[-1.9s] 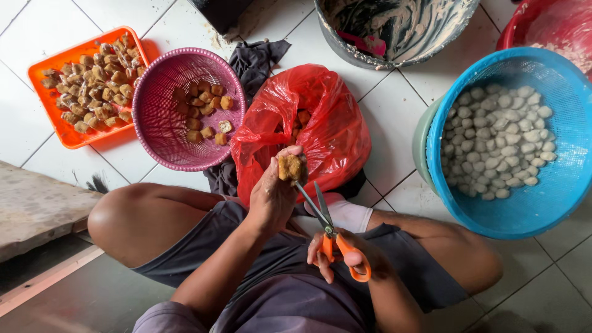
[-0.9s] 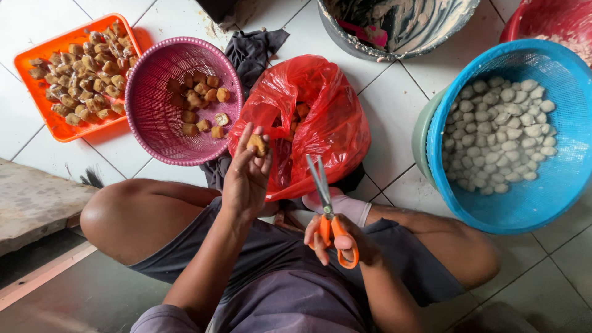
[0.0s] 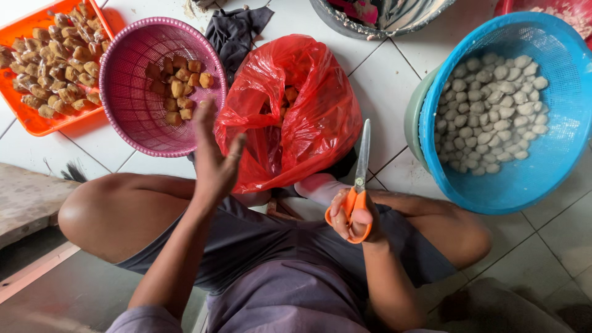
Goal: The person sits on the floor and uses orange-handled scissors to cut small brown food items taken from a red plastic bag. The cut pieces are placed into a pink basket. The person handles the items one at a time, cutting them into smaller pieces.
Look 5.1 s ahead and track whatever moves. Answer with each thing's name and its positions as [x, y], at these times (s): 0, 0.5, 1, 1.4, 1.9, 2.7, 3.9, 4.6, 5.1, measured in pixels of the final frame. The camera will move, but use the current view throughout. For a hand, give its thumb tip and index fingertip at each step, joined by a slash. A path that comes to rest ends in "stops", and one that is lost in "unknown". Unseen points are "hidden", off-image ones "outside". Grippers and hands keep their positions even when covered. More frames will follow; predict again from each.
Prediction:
orange-handled scissors: [358, 190] [370, 197] [348, 193] [331, 198] [330, 211] [329, 187] [338, 196] [360, 191] [353, 190]
brown fried tofu piece: hidden hidden hidden [284, 128] [314, 166] [315, 193] hidden hidden hidden
brown fried tofu piece: hidden hidden hidden hidden [289, 165] hidden [262, 125] [196, 46] [196, 46]
left hand: [236, 140]/[209, 109] [293, 126]/[281, 109] [285, 146]/[283, 131] [285, 129]/[293, 114] [312, 172]/[319, 129] [312, 174]/[315, 146] [256, 119]/[261, 120] [278, 143]/[275, 121] [285, 129]/[280, 124]
right hand: [371, 217]/[336, 212] [376, 228]/[346, 221] [354, 222]/[328, 219] [351, 228]/[311, 225] [358, 244]/[308, 239] [307, 205]/[304, 200] [340, 229]/[318, 223] [366, 226]/[337, 213] [366, 228]/[328, 209]

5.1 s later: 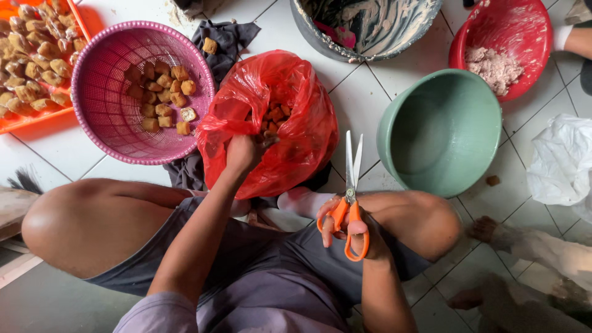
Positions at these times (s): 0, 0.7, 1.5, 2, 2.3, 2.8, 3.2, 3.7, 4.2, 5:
orange-handled scissors: [351, 196] [327, 211] [311, 210] [320, 216] [323, 216] [341, 206] [352, 208] [347, 200] [348, 203] [343, 212]
brown fried tofu piece: hidden [320, 173] [169, 71] hidden hidden hidden hidden hidden hidden hidden
brown fried tofu piece: hidden [295, 175] [273, 136] [287, 135] [306, 168] [167, 119] hidden hidden hidden hidden
brown fried tofu piece: hidden hidden hidden hidden hidden hidden hidden hidden [314, 133] [335, 171]
left hand: [273, 138]/[267, 134] [312, 178]/[316, 176] [266, 136]/[278, 132] [282, 142]/[290, 140] [304, 174]/[310, 173] [173, 133]/[139, 119] [277, 134]/[272, 137] [280, 137]/[275, 135] [312, 133]/[315, 133] [329, 170]/[331, 167]
right hand: [367, 230]/[323, 215] [346, 242]/[307, 228] [326, 237]/[295, 235] [348, 244]/[303, 240] [346, 244]/[304, 239] [346, 239]/[323, 235] [357, 243]/[334, 235] [346, 231]/[331, 227] [347, 229]/[327, 225] [359, 248]/[318, 232]

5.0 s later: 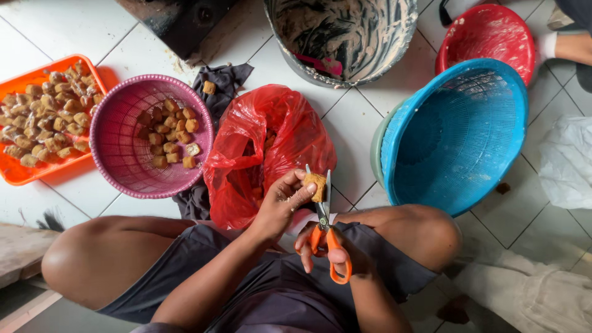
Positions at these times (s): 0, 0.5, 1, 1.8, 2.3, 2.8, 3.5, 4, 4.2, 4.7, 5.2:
orange-handled scissors: [325, 224] [329, 213] [330, 216] [307, 229] [304, 234] [338, 210] [337, 213] [304, 230] [309, 230] [332, 213] [326, 212]
brown fried tofu piece: [314, 186] [146, 119] hidden hidden hidden hidden hidden hidden hidden hidden hidden
brown fried tofu piece: hidden hidden hidden [276, 160] [280, 181] [153, 142] hidden hidden hidden hidden hidden
brown fried tofu piece: hidden hidden hidden hidden hidden hidden hidden [278, 160] [287, 171] [195, 148] hidden
left hand: [309, 185]/[311, 183] [166, 145]/[155, 136] [263, 190]/[258, 173] [269, 159]/[267, 141] [276, 185]/[271, 164] [166, 165]/[135, 152] [261, 185]/[258, 172] [264, 159]/[280, 153] [279, 171]/[293, 166] [190, 157]/[184, 141] [259, 161]/[259, 156]
right hand: [339, 257]/[304, 246] [332, 239]/[313, 239] [333, 242]/[315, 241] [326, 254]/[291, 257] [330, 261]/[286, 256] [347, 240]/[320, 235] [344, 240]/[321, 237] [327, 253]/[292, 255] [331, 254]/[292, 255] [338, 243]/[317, 240] [328, 242]/[313, 238]

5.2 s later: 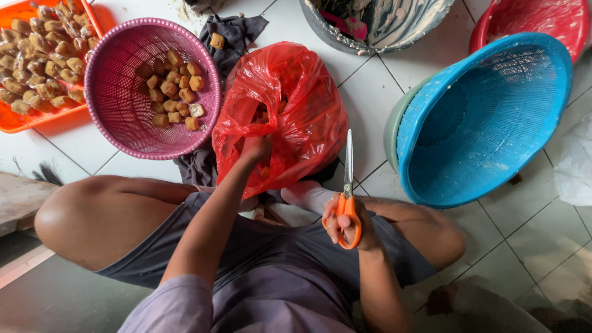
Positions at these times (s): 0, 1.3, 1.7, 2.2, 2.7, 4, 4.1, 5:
orange-handled scissors: [347, 191] [326, 208] [331, 204] [352, 186] [362, 195] [366, 178] [366, 176] [337, 201]
brown fried tofu piece: hidden [300, 134] [320, 173] [166, 61] hidden hidden hidden hidden
brown fried tofu piece: hidden hidden hidden hidden hidden [340, 175] [339, 173] [256, 144]
brown fried tofu piece: hidden hidden hidden hidden hidden [319, 167] [322, 176] [260, 169]
left hand: [272, 128]/[272, 122] [289, 139]/[306, 132] [321, 180]/[327, 179] [268, 155]/[273, 151] [295, 113]/[292, 95] [333, 176]/[325, 163] [336, 179]/[333, 171] [253, 144]/[263, 145]
right hand: [347, 224]/[329, 217] [348, 238]/[306, 232] [340, 234]/[312, 227] [353, 216]/[330, 210] [360, 224]/[340, 217] [337, 184]/[332, 180] [339, 181]/[336, 180] [340, 234]/[317, 222]

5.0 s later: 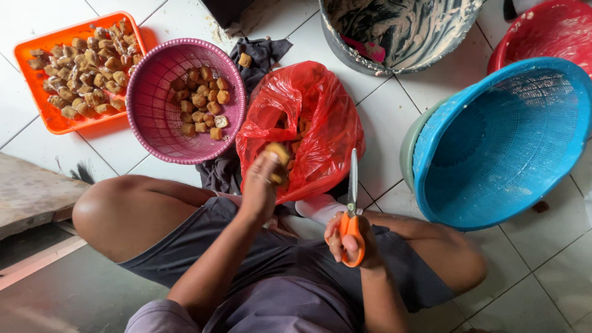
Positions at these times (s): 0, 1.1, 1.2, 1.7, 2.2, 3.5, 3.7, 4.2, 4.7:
orange-handled scissors: [352, 211] [329, 213] [330, 212] [316, 223] [330, 212] [363, 202] [358, 204] [329, 217] [335, 220]
brown fried tofu piece: [278, 177] [234, 130] [203, 97] hidden hidden hidden hidden hidden hidden
brown fried tofu piece: hidden [242, 151] [236, 142] [284, 154] [279, 165] hidden hidden hidden hidden
brown fried tofu piece: hidden hidden hidden hidden hidden hidden hidden [300, 153] [319, 192]
brown fried tofu piece: hidden hidden hidden hidden hidden hidden hidden [296, 171] [311, 211]
left hand: [274, 153]/[283, 154] [230, 136]/[242, 130] [232, 136]/[236, 120] [277, 159]/[282, 147] [278, 165]/[277, 161] [304, 173]/[300, 165] [296, 165]/[289, 154] [297, 138]/[303, 139] [325, 203]/[324, 183]
right hand: [354, 243]/[331, 232] [333, 245]/[317, 241] [335, 241]/[317, 240] [337, 250]/[299, 250] [333, 242]/[316, 238] [361, 231]/[342, 226] [352, 231]/[340, 225] [349, 249]/[314, 237] [360, 252]/[319, 246]

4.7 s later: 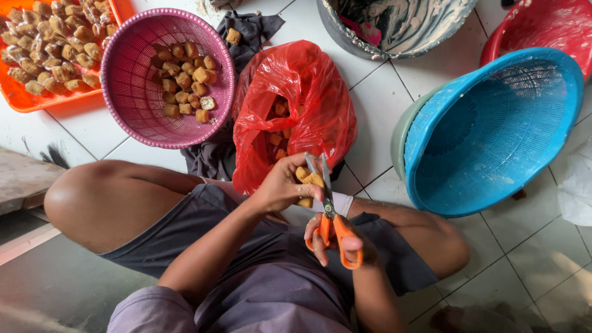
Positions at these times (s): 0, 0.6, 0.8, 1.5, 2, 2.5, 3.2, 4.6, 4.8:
orange-handled scissors: [329, 210] [320, 189] [323, 185] [308, 185] [346, 174] [322, 213] [320, 200] [372, 191] [373, 195]
brown fried tofu piece: [302, 173] [274, 152] [275, 156] [281, 169] [314, 183] [286, 137] hidden hidden hidden
brown fried tofu piece: [305, 201] [273, 170] [291, 181] [262, 183] [291, 171] [265, 146] [227, 134] hidden hidden
left hand: [319, 193]/[319, 172] [252, 138]/[271, 140] [312, 180]/[306, 180] [279, 172]/[280, 170] [310, 171]/[311, 165] [279, 133]/[289, 133] [217, 127]/[224, 110] [290, 150]/[297, 144] [293, 147]/[293, 134]
right hand: [355, 243]/[312, 236] [304, 215]/[302, 210] [301, 206]/[303, 202] [294, 199]/[300, 187] [314, 187]/[317, 183] [343, 247]/[298, 233] [326, 236]/[305, 226] [377, 225]/[348, 213] [378, 232]/[349, 220]

